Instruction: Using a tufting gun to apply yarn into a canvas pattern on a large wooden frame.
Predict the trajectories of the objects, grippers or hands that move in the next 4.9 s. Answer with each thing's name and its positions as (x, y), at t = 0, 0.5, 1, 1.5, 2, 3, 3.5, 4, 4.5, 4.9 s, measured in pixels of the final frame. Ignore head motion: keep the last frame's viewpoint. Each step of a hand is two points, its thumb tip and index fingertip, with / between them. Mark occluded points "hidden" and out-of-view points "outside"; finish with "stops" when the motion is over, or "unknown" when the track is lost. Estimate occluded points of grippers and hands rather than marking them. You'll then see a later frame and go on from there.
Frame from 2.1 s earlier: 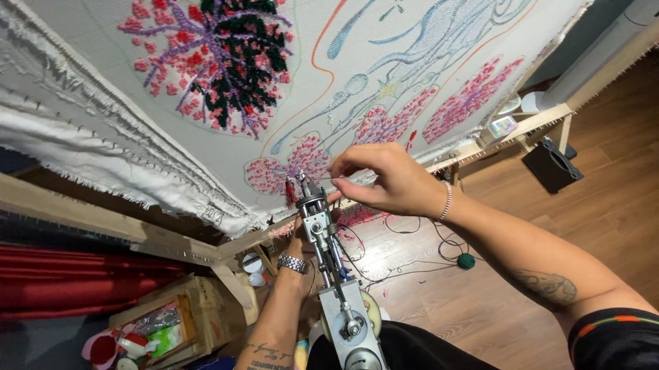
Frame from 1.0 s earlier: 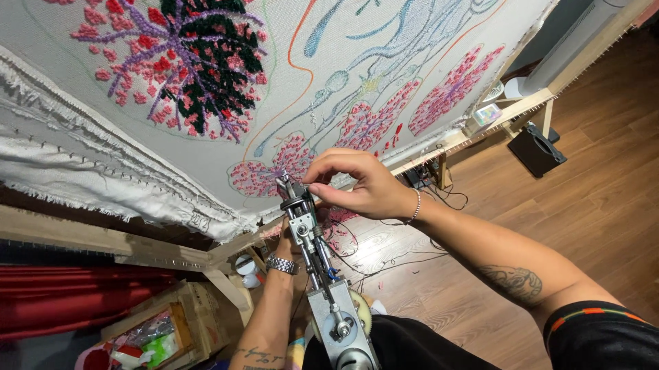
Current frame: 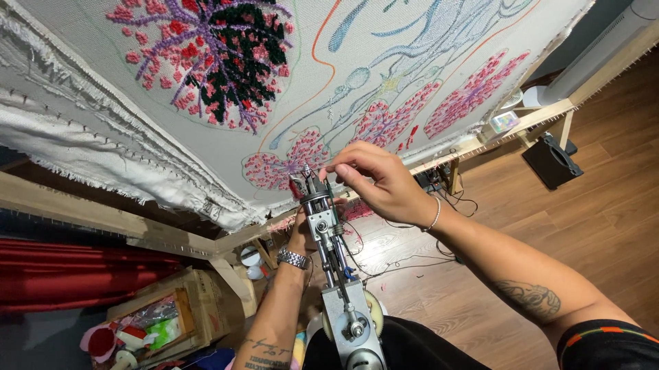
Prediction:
tufting gun: (341, 288) (337, 288) (333, 290) (345, 287) (354, 281) (350, 280) stops
wire yarn threader with red and white tassel: (297, 183) (295, 176) (298, 163) (296, 168) (290, 166) (301, 171) (300, 168) (299, 175) stops
left hand: (320, 196)/(326, 179) (309, 196)/(328, 192) (313, 197)/(335, 197) (326, 199)/(342, 194) (328, 195)/(345, 190) (325, 195)/(343, 191) (330, 197)/(347, 193) (325, 195)/(343, 187) (328, 197)/(344, 192) (327, 194)/(342, 193)
right hand: (339, 172)/(330, 171) (343, 178)/(335, 179) (342, 185)/(333, 181) (337, 177)/(336, 172) (342, 180)/(337, 160) (352, 193)/(348, 187) (351, 197)/(342, 182) (346, 186)/(336, 167) (342, 192)/(327, 168) (333, 187)/(313, 167)

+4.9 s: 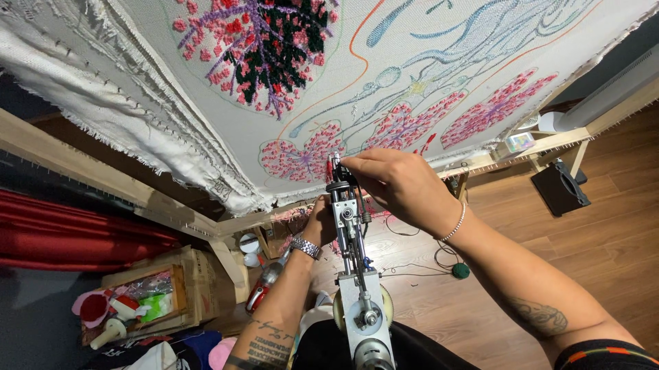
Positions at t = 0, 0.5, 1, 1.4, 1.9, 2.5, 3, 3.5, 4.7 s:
dark green yarn strand: (391, 228) (391, 228) (391, 228) (391, 228) (357, 177) (403, 163) (459, 186) (403, 254) (403, 254)
wire yarn threader with red and white tassel: (331, 166) hidden hidden hidden hidden (486, 170) (598, 217) (613, 258) (399, 214)
left hand: (341, 191)/(356, 192) (338, 192)/(354, 192) (344, 194)/(357, 195) (345, 190)/(363, 189) (341, 189)/(364, 186) (340, 192)/(372, 190) (336, 190)/(363, 190) (336, 190)/(357, 195) (334, 189)/(351, 192)
right hand: (358, 184)/(342, 161) (352, 184)/(335, 161) (346, 171)/(344, 164) (357, 163)/(336, 146) (365, 157)/(358, 162) (491, 173)/(489, 175) (598, 220)/(601, 214) (591, 203)/(593, 206) (433, 163)/(426, 165)

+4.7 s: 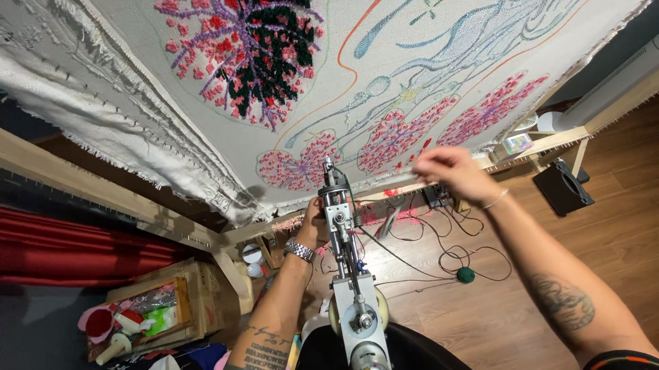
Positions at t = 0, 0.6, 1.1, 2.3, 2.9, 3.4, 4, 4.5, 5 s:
tufting gun: (351, 277) (350, 271) (348, 254) (355, 236) (346, 237) (365, 234) (371, 238) (385, 234) (376, 233)
dark green yarn strand: (391, 253) (391, 253) (391, 253) (365, 217) (407, 184) (467, 215) (353, 172) (397, 177) (454, 199)
wire yarn threader with red and white tassel: (391, 216) (409, 105) (405, 97) (402, 115) stops
left hand: (330, 194)/(346, 196) (333, 200)/(348, 201) (318, 196)/(322, 206) (345, 192)/(351, 187) (337, 178)/(336, 185) (338, 182)/(338, 185) (349, 184)/(351, 183) (353, 182)/(355, 184) (347, 181)/(349, 187)
right hand: (422, 166)/(416, 167) (437, 72)/(436, 74) (436, 58)/(435, 58) (359, 213)/(348, 220) (454, 197)/(456, 213) (505, 216)/(509, 224) (357, 186)/(356, 182) (418, 186)/(417, 188) (521, 221)/(531, 230)

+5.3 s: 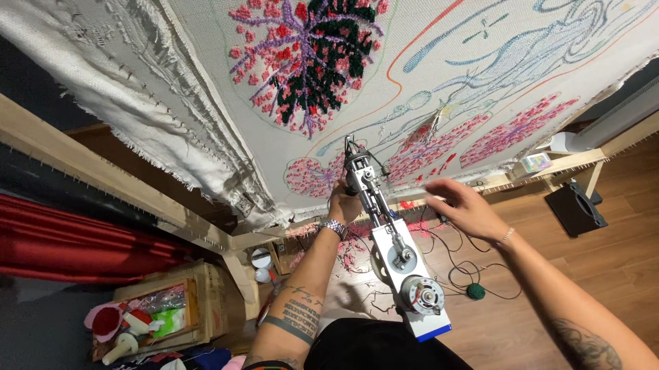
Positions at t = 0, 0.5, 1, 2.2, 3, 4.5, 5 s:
tufting gun: (394, 239) (408, 230) (406, 220) (410, 209) (410, 209) (414, 211) (415, 201)
dark green yarn strand: (396, 190) (403, 173) (432, 180) (409, 170) (407, 174) (373, 173) (291, 167)
left hand: (365, 188)/(362, 184) (343, 176)/(351, 179) (352, 181)/(344, 181) (356, 172)/(344, 177) (354, 175)/(342, 177) (355, 181)/(351, 184) (358, 174)/(358, 182)
right hand: (428, 202)/(424, 190) (414, 185)/(416, 185) (484, 210)/(492, 208) (429, 189)/(433, 190) (439, 203)/(439, 199) (419, 198)/(410, 195) (448, 209)/(432, 192)

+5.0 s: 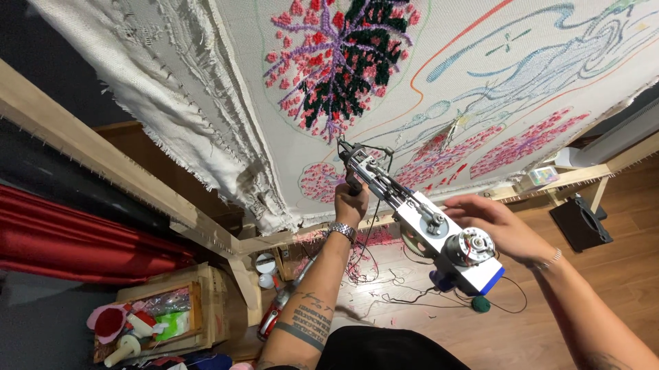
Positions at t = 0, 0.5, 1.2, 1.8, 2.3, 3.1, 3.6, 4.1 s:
tufting gun: (422, 214) (414, 176) (425, 186) (406, 180) (393, 180) (355, 172) (337, 172) (334, 169)
left hand: (365, 185)/(365, 193) (358, 165)/(360, 181) (366, 164)/(359, 180) (352, 161)/(340, 178) (341, 161)/(334, 178) (314, 145)/(304, 168) (275, 137)/(265, 142) (268, 135)/(259, 136)
right hand: (460, 224)/(444, 206) (446, 225)/(445, 216) (433, 244)/(437, 239) (418, 237)/(423, 236) (403, 236)/(408, 231) (360, 229)/(367, 212) (337, 237)/(340, 224) (333, 235)/(334, 225)

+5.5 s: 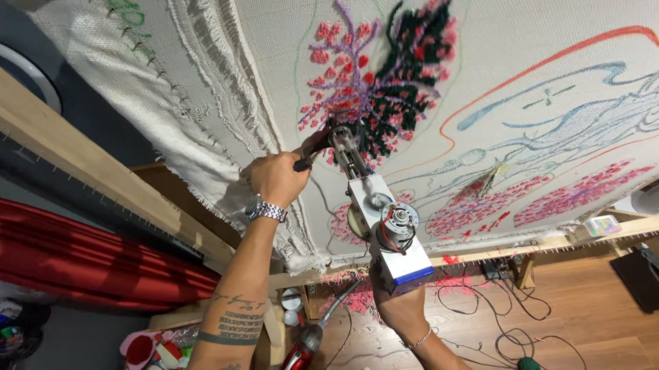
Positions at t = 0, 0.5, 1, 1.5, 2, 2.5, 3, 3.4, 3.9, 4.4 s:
tufting gun: (375, 203) (400, 204) (433, 215) (437, 208) (431, 203) (452, 211) (459, 213) (455, 210) (446, 207) (426, 204)
dark green yarn strand: (355, 267) (355, 267) (381, 245) (377, 246) (368, 241) (367, 242) (375, 244) (371, 244) (367, 238) (369, 235)
left hand: (307, 165)/(300, 166) (335, 176)/(325, 189) (394, 201)/(392, 206) (396, 200)/(396, 200) (389, 196)/(392, 197) (396, 200)/(406, 204) (400, 208)/(401, 215) (392, 211)/(391, 219) (402, 204)/(392, 215) (387, 195)/(386, 196)
right hand: (371, 269)/(376, 254) (406, 268)/(412, 254) (447, 276)/(454, 257) (449, 270)/(454, 264) (441, 262)/(447, 256) (470, 272)/(474, 265) (475, 278)/(478, 266) (469, 270)/(472, 266) (459, 262)/(461, 255) (433, 264)/(436, 259)

